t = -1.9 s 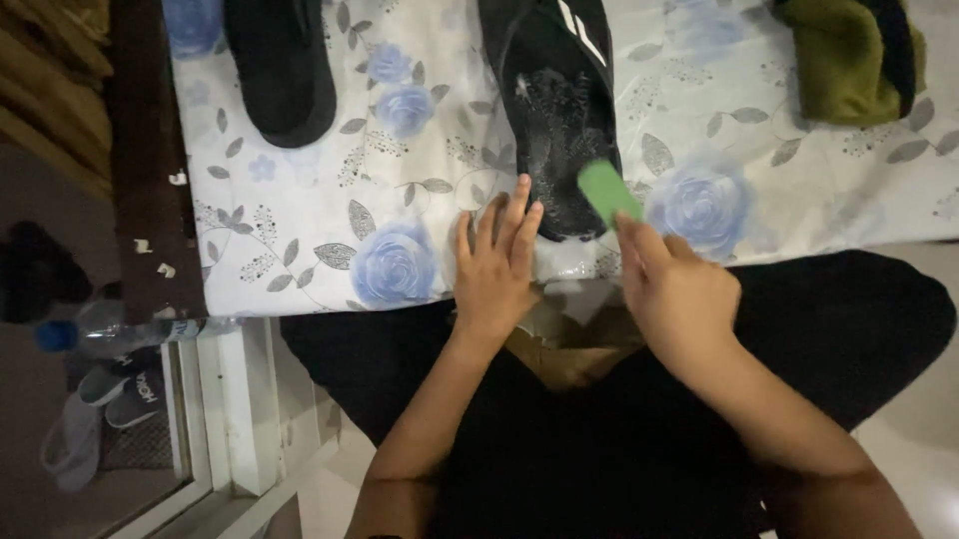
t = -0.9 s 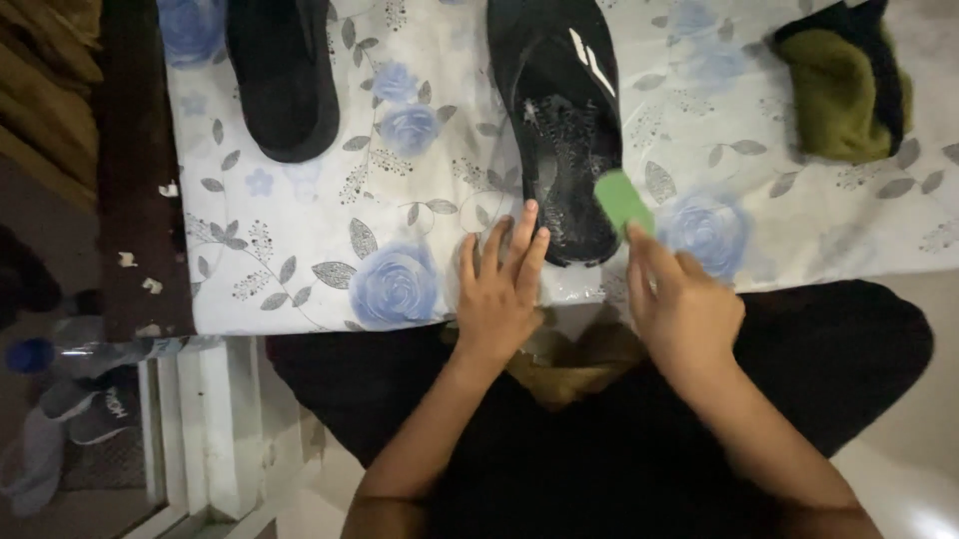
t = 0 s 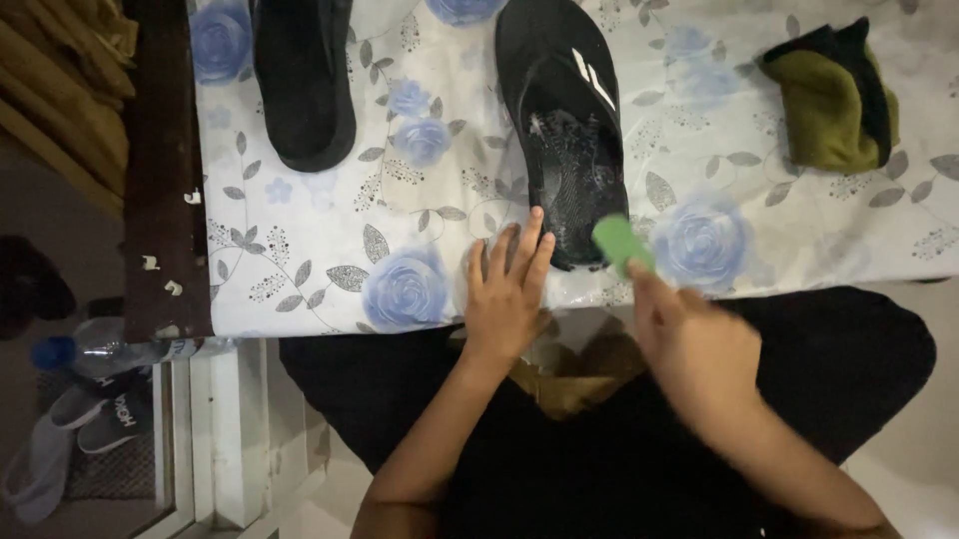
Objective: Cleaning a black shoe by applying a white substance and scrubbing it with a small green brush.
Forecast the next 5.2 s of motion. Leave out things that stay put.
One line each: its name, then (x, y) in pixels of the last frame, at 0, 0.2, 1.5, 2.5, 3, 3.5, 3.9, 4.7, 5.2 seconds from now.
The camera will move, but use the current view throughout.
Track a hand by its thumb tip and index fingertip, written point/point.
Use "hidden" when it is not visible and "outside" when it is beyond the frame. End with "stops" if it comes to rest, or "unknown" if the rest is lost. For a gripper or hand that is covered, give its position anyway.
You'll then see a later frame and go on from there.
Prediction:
small green brush: (623, 246) (611, 224) (615, 236) (599, 235) (592, 250) (578, 225) (575, 161) (607, 138) (603, 173)
left hand: (550, 274)/(552, 230) (531, 264)/(557, 224) (535, 269)/(563, 222) (528, 268)/(557, 228) (529, 265)/(556, 231) (532, 270)/(557, 228) (538, 267)/(558, 225) (544, 261)/(553, 227) (530, 246)/(550, 214)
right hand: (640, 301)/(643, 282) (630, 276)/(627, 259) (647, 299)/(639, 272) (617, 281)/(612, 261) (617, 297)/(607, 278) (598, 272)/(593, 255) (590, 212)/(582, 189) (608, 185)/(608, 140) (605, 245)/(602, 187)

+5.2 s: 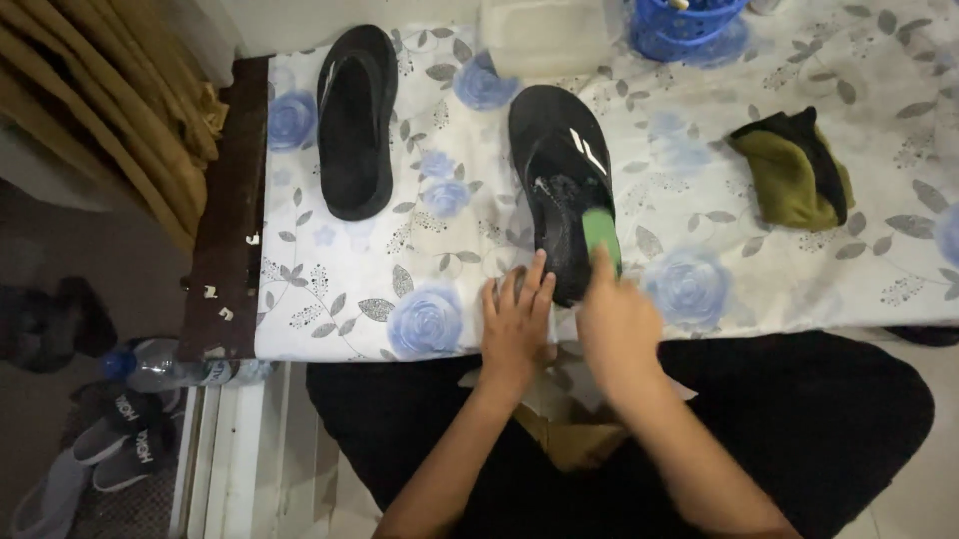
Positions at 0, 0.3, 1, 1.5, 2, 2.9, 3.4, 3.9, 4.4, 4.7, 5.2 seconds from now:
small green brush: (602, 238) (580, 197) (562, 235) (560, 222) (572, 256) (578, 266) (583, 273) (574, 279) (575, 276) (605, 239) (608, 238)
left hand: (540, 295)/(557, 266) (538, 302)/(554, 271) (542, 304)/(553, 276) (549, 309)/(551, 281) (547, 308)/(553, 284) (538, 299)/(556, 279) (538, 297)/(554, 279) (538, 296)/(553, 277) (563, 330)/(556, 280) (550, 306)/(553, 283) (553, 309)/(564, 276)
right hand: (605, 299)/(601, 250) (591, 229)/(587, 209) (576, 285)/(570, 253) (569, 272)/(564, 237) (587, 307)/(578, 275) (596, 313)/(582, 285) (597, 328)/(589, 287) (595, 334)/(580, 298) (597, 334)/(587, 285) (624, 289)/(618, 251) (622, 278)/(619, 249)

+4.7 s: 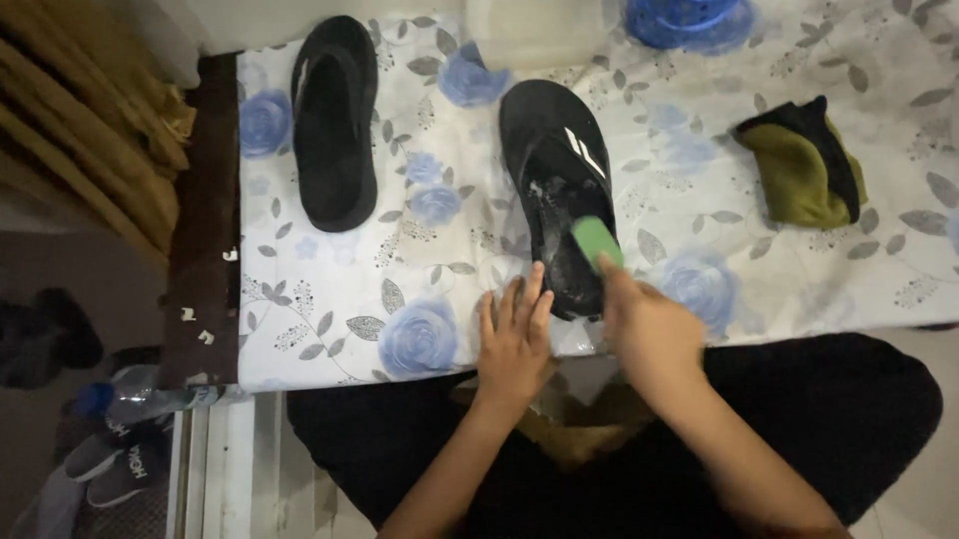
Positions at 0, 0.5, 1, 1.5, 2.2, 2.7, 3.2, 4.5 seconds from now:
small green brush: (598, 246) (600, 245) (576, 258) (574, 295) (579, 241) (564, 291) (571, 295) (555, 208)
left hand: (544, 317)/(545, 295) (547, 320)/(556, 288) (531, 318)/(551, 284) (531, 311)/(548, 281) (540, 305)/(542, 276) (536, 311)/(549, 278) (541, 323)/(546, 277) (536, 317)/(545, 261)
right hand: (619, 298)/(612, 259) (617, 287)/(613, 256) (589, 306)/(583, 277) (596, 350)/(580, 313) (590, 288)/(589, 281) (575, 336)/(569, 315) (587, 347)/(575, 312) (568, 249)/(560, 223)

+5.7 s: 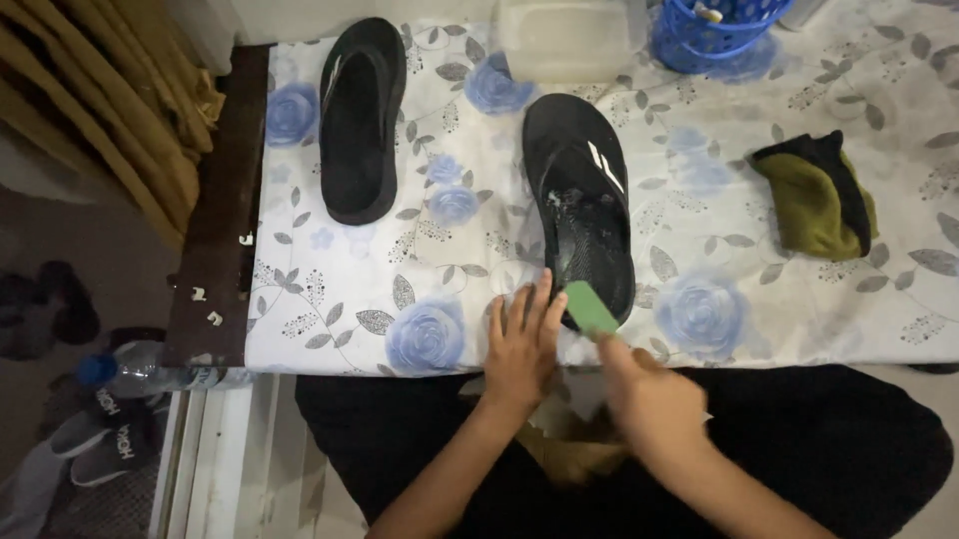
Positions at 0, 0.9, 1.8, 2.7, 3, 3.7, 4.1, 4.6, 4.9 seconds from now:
small green brush: (592, 311) (576, 308) (573, 300) (568, 313) (589, 273) (615, 307) (622, 305) (609, 281) (615, 318)
left hand: (554, 325)/(559, 293) (533, 315)/(558, 290) (532, 323)/(550, 291) (531, 326)/(552, 302) (527, 322)/(558, 302) (530, 321)/(559, 301) (538, 323)/(562, 302) (527, 326)/(542, 297) (531, 328)/(548, 308)
right hand: (618, 368)/(608, 338) (594, 354)/(587, 341) (585, 344)/(586, 336) (582, 356)/(570, 340) (605, 311)/(594, 295) (636, 343)/(636, 339) (645, 343)/(642, 346) (622, 323)/(617, 311) (635, 365)/(637, 358)

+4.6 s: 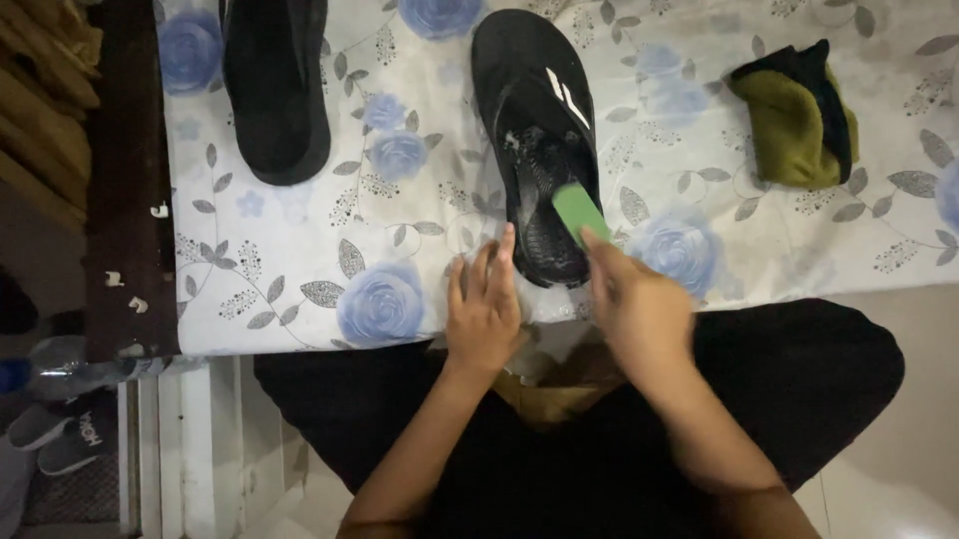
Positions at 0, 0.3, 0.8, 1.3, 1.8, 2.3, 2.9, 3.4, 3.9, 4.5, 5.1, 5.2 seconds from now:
small green brush: (583, 217) (589, 258) (582, 221) (543, 250) (584, 247) (562, 222) (584, 230) (555, 215) (552, 253) outside outside outside
left hand: (493, 271)/(507, 242) (498, 273)/(514, 254) (495, 273)/(506, 244) (491, 275)/(504, 246) (492, 276)/(510, 248) (495, 274)/(512, 243) (499, 269)/(512, 244) (498, 269)/(513, 241) (508, 270)/(520, 245) (512, 288)/(535, 233) (522, 293)/(535, 223) (517, 294)/(536, 231)
right hand: (597, 263)/(592, 251) (610, 308)/(612, 300) (597, 267)/(589, 249) (561, 297)/(557, 282) (608, 289)/(608, 282) (576, 269)/(570, 253) (599, 274)/(596, 261) (570, 267)/(565, 251) (567, 303)/(563, 282) outside outside outside

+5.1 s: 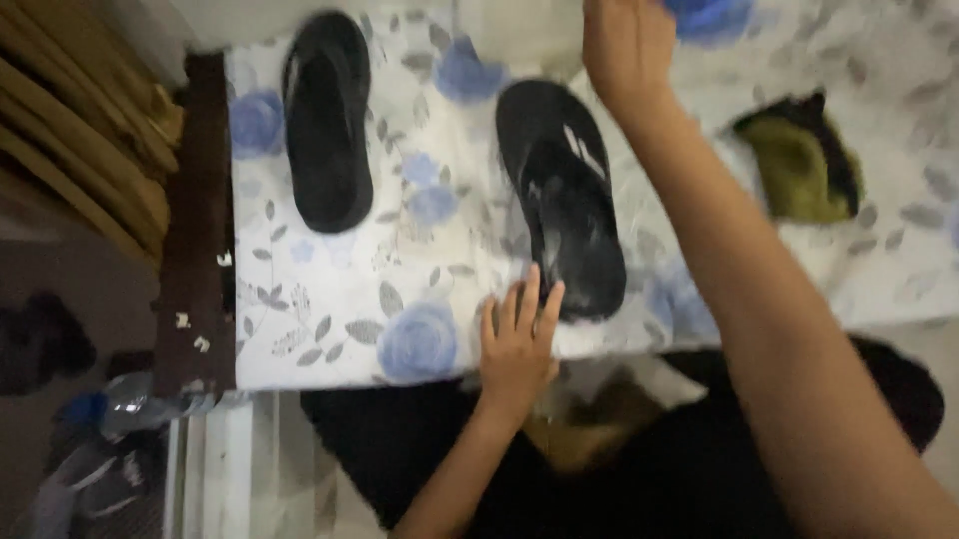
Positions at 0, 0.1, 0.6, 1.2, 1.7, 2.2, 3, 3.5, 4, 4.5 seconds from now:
small green brush: outside outside (602, 41) (577, 286) (580, 296) (581, 300) (568, 229) (580, 218) (590, 219) (599, 210)
left hand: (545, 348)/(558, 283) (541, 349)/(560, 290) (542, 339)/(552, 298) (536, 322)/(546, 291) (550, 315)/(550, 280) (550, 327)/(546, 285) (550, 319)/(554, 279) (545, 311)/(556, 280) stops
right hand: (598, 5)/(599, 10) (608, 24)/(604, 5) (620, 96)/(618, 65) (597, 350)/(588, 306) (594, 348)/(594, 326) (604, 352)/(600, 319) (582, 276)/(580, 253) (592, 261)/(588, 239) (602, 264)/(598, 238) (607, 257)/(605, 221)

